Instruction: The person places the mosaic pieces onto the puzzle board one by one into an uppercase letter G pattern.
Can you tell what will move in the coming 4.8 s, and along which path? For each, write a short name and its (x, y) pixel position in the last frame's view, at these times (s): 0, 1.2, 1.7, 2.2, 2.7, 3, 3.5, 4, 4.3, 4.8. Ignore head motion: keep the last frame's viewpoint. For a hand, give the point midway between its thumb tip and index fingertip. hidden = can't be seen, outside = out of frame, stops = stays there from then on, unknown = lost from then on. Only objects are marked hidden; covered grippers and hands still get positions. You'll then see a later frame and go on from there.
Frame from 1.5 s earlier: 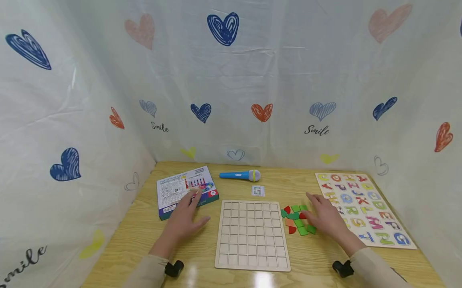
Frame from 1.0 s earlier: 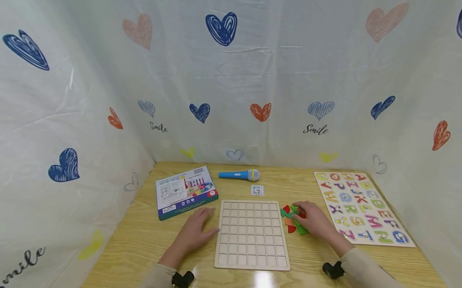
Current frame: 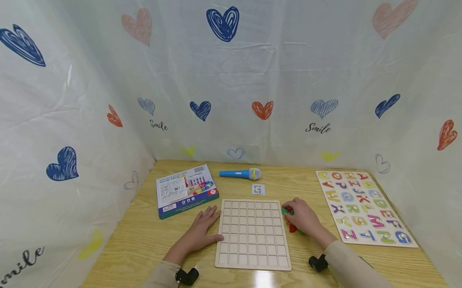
dark green quarter-circle tile: (284, 211) (284, 210) (278, 207) (254, 206) (236, 210) stops
right hand: (282, 213) (284, 212) (277, 209) (252, 207) (234, 210) (232, 212) (231, 215) (235, 212) (251, 209) (286, 207)

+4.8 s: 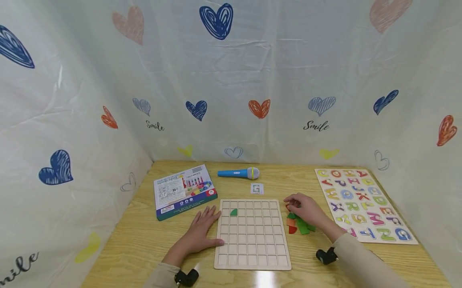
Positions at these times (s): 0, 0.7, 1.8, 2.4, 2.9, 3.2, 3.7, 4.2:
light green square tile: (296, 205) (297, 206) (263, 208) (243, 210) stops
right hand: (285, 206) (296, 208) (263, 208) (242, 211) (239, 215) (241, 213) (261, 207) (289, 206)

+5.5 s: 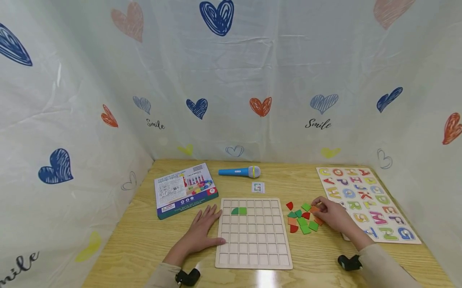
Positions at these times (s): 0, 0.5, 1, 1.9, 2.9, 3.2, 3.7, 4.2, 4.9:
orange square tile: (315, 209) (297, 205) (265, 208) (250, 212) stops
right hand: (312, 211) (294, 206) (263, 209) (248, 213) (276, 209) (290, 208) (297, 214) stops

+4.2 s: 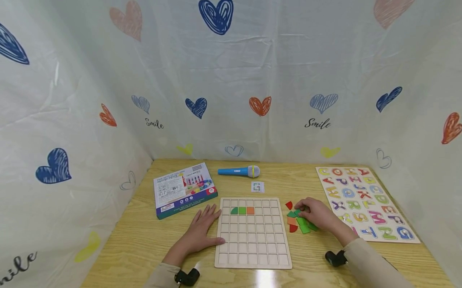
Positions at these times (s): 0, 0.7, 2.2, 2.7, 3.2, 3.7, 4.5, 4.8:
dark green quarter-circle tile: (297, 213) (299, 213) (260, 210) stops
right hand: (296, 214) (298, 216) (258, 208) (255, 212) (255, 213) (272, 207) (305, 208) (305, 208)

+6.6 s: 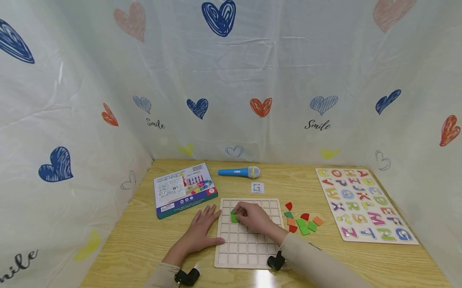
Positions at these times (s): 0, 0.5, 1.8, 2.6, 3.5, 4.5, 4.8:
orange square tile: (292, 222) (292, 222) hidden (289, 222) (286, 217) (237, 224) (232, 227)
right hand: (232, 218) (232, 221) (284, 216) (287, 224) (283, 218) (235, 225) (230, 228)

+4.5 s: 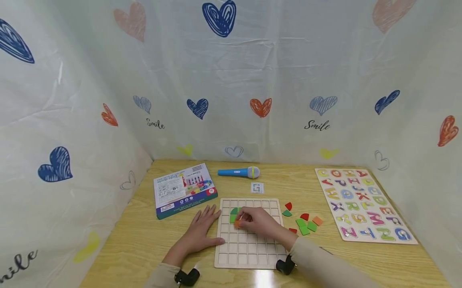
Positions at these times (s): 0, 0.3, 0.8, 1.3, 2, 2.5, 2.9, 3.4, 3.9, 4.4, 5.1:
light green square tile: (301, 222) (301, 222) (301, 222) (301, 222) (301, 222) (301, 222) (300, 222) (297, 219) (271, 222) (245, 229) (233, 237)
right hand: (235, 225) (230, 228) (231, 230) (234, 227) (267, 219) (294, 220) (299, 224) (295, 221) (269, 223) (242, 230) (231, 240)

